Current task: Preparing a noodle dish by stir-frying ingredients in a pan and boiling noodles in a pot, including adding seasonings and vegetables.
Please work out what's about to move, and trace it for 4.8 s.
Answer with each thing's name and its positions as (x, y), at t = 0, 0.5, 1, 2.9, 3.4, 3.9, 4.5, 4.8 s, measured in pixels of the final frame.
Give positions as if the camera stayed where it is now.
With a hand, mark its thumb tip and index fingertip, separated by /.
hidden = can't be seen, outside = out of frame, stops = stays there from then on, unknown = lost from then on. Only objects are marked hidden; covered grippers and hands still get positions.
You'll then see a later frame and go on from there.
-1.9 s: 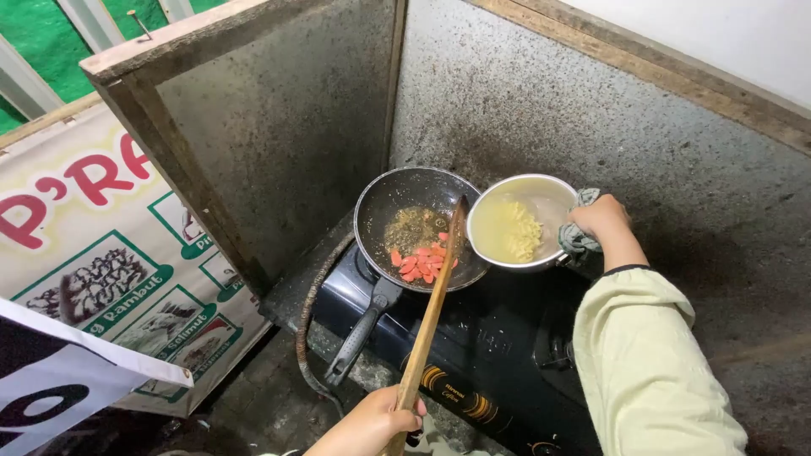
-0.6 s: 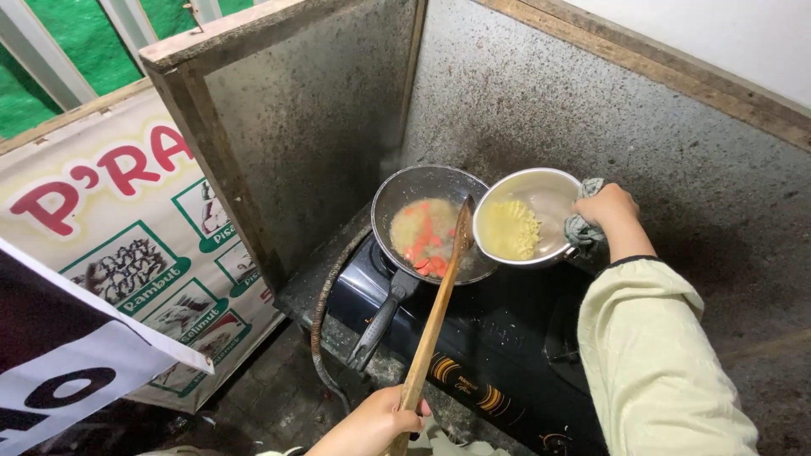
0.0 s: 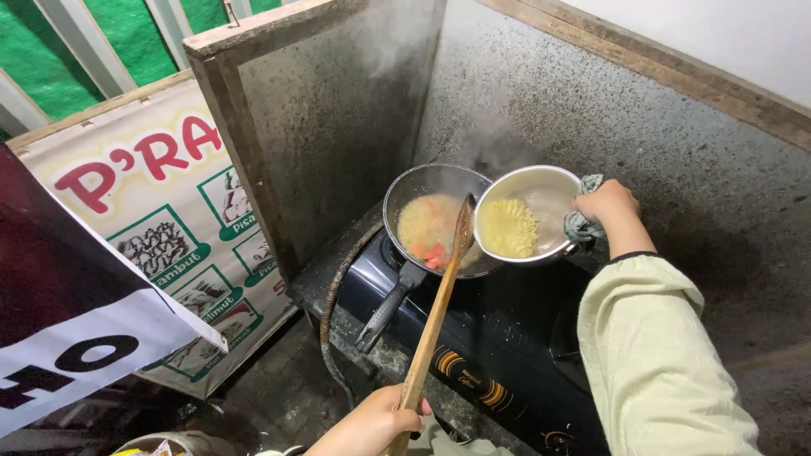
small metal pot with noodles: (530, 214) (541, 216) (575, 235) (647, 337) stops
long wooden spatula: (435, 319) (440, 326) (428, 330) (404, 287) (381, 266) (457, 302) (496, 303) (522, 279)
grey-green striped cloth: (583, 220) (596, 227) (632, 256) hidden hidden hidden hidden hidden
left hand: (423, 420)/(429, 415) (429, 429)/(435, 422) (422, 411)/(432, 406) (407, 354)/(416, 352) (364, 356)/(374, 349) (473, 373)/(475, 359) (533, 408)/(531, 402) (443, 363)/(434, 336)
right hand: (572, 207)/(600, 204) (584, 213)/(616, 209) (618, 243)/(653, 242) unknown

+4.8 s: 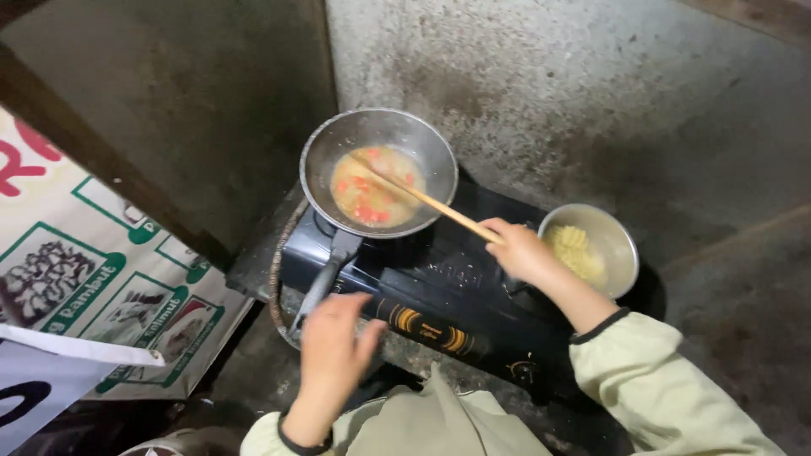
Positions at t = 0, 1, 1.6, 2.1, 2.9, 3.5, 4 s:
long wooden spatula: (456, 218) (485, 230) (463, 219) (538, 221) (527, 233) (458, 224) (448, 229)
left hand: (380, 324)/(367, 298) (313, 329)/(308, 282) (312, 328)/(309, 280) (313, 328)/(308, 280) (314, 328)/(308, 280) (310, 329)/(306, 280) (317, 327)/(296, 282)
right hand: (488, 246)/(477, 227) (469, 231)/(448, 223) (446, 222)/(431, 219) (506, 229)/(490, 220) (508, 236)/(489, 229) (459, 238)/(458, 222) (470, 281)/(459, 267)

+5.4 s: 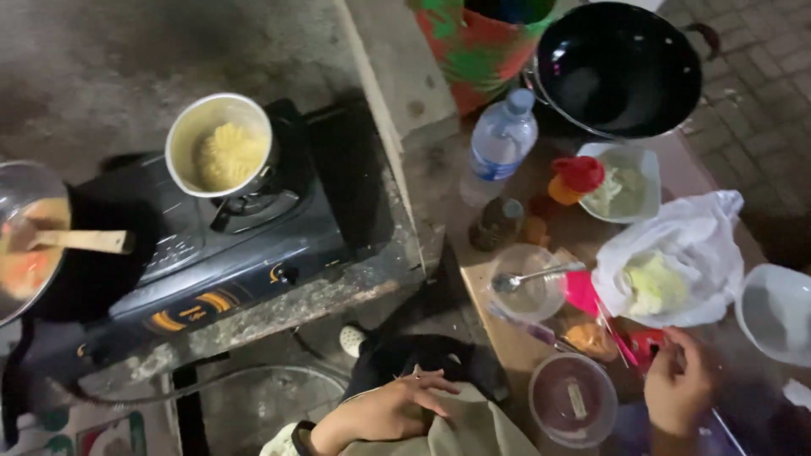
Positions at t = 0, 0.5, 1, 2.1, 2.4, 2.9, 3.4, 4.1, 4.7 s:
clear seasoning sachet with orange and black sauces: hidden hidden hidden (653, 341) (667, 350) (536, 379) (438, 310) (452, 316) (444, 325)
orange-handled scissors: hidden hidden hidden hidden hidden outside (653, 454) stops
left hand: (430, 425)/(452, 424) (342, 386)/(343, 378) (329, 369)/(347, 351) (334, 377)/(346, 358) (338, 379)/(348, 360) (519, 392)/(524, 367) (446, 326)/(445, 316) (463, 340)/(452, 317) (447, 340)/(442, 320)

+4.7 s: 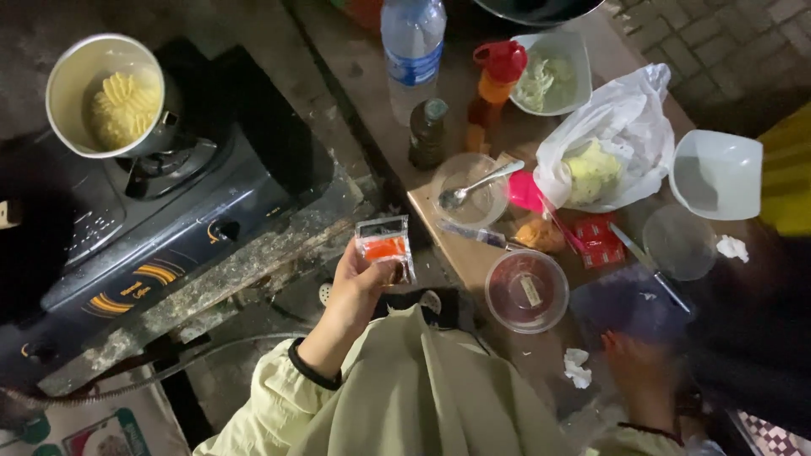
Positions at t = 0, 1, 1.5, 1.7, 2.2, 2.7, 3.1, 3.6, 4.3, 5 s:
clear seasoning sachet with orange and black sauces: (385, 250) (338, 272) (207, 338) (133, 393) outside outside outside outside outside outside
orange-handled scissors: (610, 342) (540, 286) (368, 295) (239, 355) outside outside outside outside outside outside
left hand: (391, 263)/(384, 245) (335, 278)/(342, 268) (215, 346)/(214, 330) (139, 399)/(141, 382) outside outside outside outside outside outside
right hand: (611, 350)/(609, 339) (535, 280)/(526, 289) (378, 298)/(382, 293) (282, 354)/(283, 327) outside outside outside outside outside outside

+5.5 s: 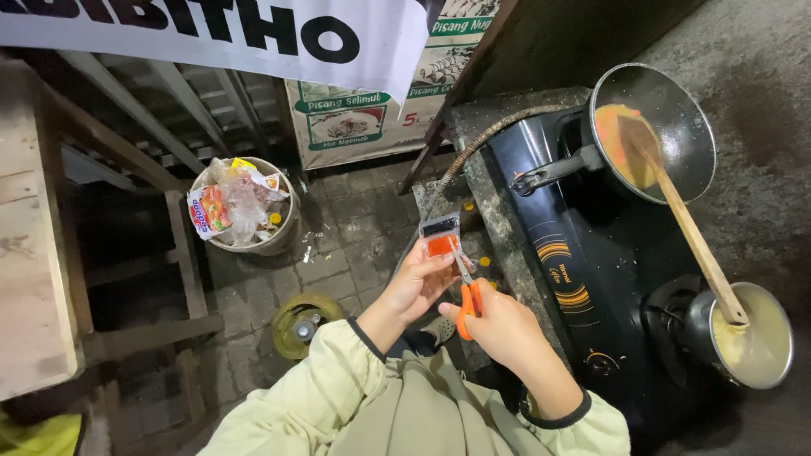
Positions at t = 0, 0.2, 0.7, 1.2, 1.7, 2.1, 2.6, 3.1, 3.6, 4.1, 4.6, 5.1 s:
clear seasoning sachet with orange and black sauces: (441, 244) (435, 244) (423, 240) (398, 235) (382, 237) (383, 238) (383, 238) (357, 235) (281, 223) (233, 209) (204, 196) (210, 222)
orange-handled scissors: (466, 288) (463, 285) (448, 268) (422, 255) (403, 254) (401, 250) (399, 247) (371, 239) (295, 221) (232, 195) (215, 169) (210, 144)
left hand: (453, 257)/(448, 240) (452, 257)/(444, 239) (438, 253)/(432, 234) (417, 245)/(414, 223) (401, 250)/(404, 217) (400, 250)/(402, 225) (398, 251)/(402, 226) (373, 247)/(375, 225) (298, 232)/(301, 211) (249, 219)/(244, 199) (215, 204)/(214, 193) (221, 230)/(219, 221)
right hand: (445, 306)/(474, 313) (443, 307)/(466, 312) (441, 298)/(453, 283) (414, 288)/(427, 268) (388, 286)/(411, 278) (378, 280)/(413, 275) (393, 281)/(402, 265) (373, 272)/(380, 256) (301, 247)/(314, 233) (237, 216)/(259, 201) (215, 194)/(236, 188) (202, 169)/(238, 143)

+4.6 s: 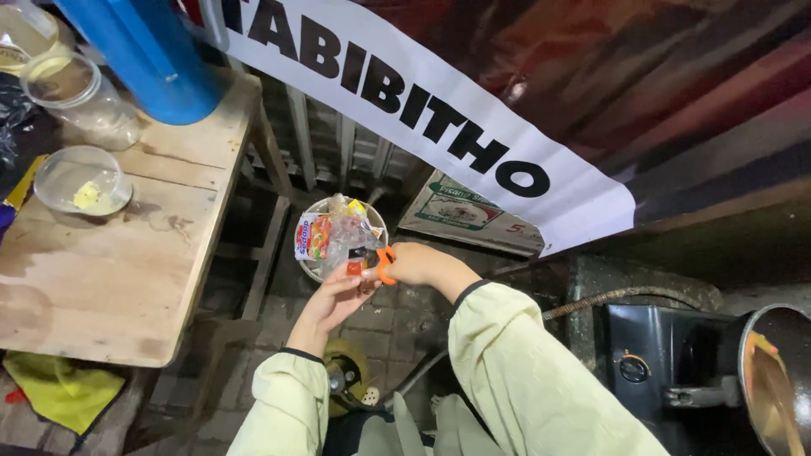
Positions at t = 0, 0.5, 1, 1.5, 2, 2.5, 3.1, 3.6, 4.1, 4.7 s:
clear seasoning sachet with orange and black sauces: (356, 266) (342, 283) (340, 283) (593, 312) (765, 370) (797, 394) (791, 388) (789, 390) (747, 357) (766, 368)
orange-handled scissors: (384, 255) (387, 228) (428, 233) outside outside outside outside outside outside outside
left hand: (363, 279)/(364, 265) (349, 295)/(349, 285) (346, 300)/(349, 282) (594, 330)/(592, 315) (757, 379)/(758, 360) (802, 391)/(799, 391) (803, 378)/(799, 386) (785, 398)/(781, 384) (744, 365)/(747, 346) (774, 371)/(750, 356)
right hand: (378, 281)/(389, 274) (375, 252)/(404, 231) (420, 262)/(443, 241) outside outside outside outside outside outside outside

